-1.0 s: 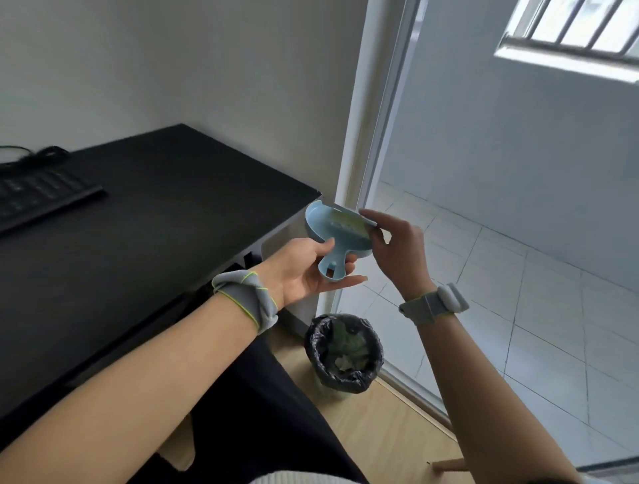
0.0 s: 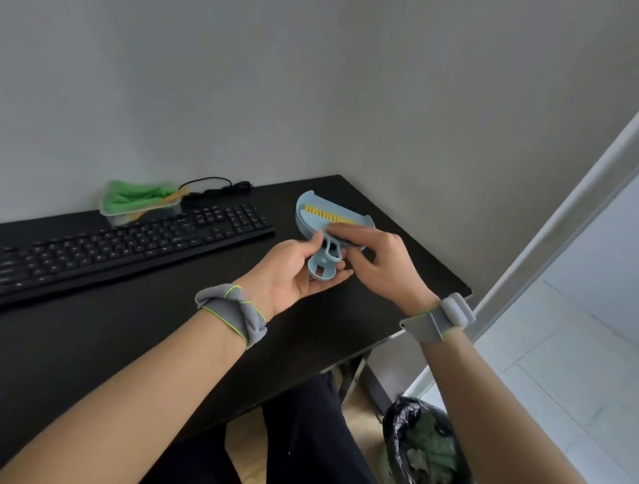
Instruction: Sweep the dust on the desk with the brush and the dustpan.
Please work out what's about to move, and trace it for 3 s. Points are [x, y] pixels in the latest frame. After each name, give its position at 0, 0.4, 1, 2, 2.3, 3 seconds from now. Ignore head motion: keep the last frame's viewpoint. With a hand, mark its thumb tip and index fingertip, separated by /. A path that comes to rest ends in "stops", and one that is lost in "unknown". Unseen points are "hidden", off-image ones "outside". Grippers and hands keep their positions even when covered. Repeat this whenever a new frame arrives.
small blue dustpan: [327, 226] [301, 216] [300, 208] [293, 193] [288, 196] [289, 197]
small blue brush with yellow bristles: [329, 222] [304, 214] [303, 206] [293, 191] [288, 194] [289, 196]
left hand: [325, 234]/[342, 242] [300, 226]/[314, 228] [310, 229]/[319, 226] [289, 225]/[296, 230] [284, 227]/[292, 230] [280, 227]/[287, 228]
right hand: [349, 245]/[329, 228] [314, 234]/[291, 231] [308, 212]/[326, 220] [304, 210]/[311, 190] [300, 211]/[306, 192] [299, 213]/[305, 194]

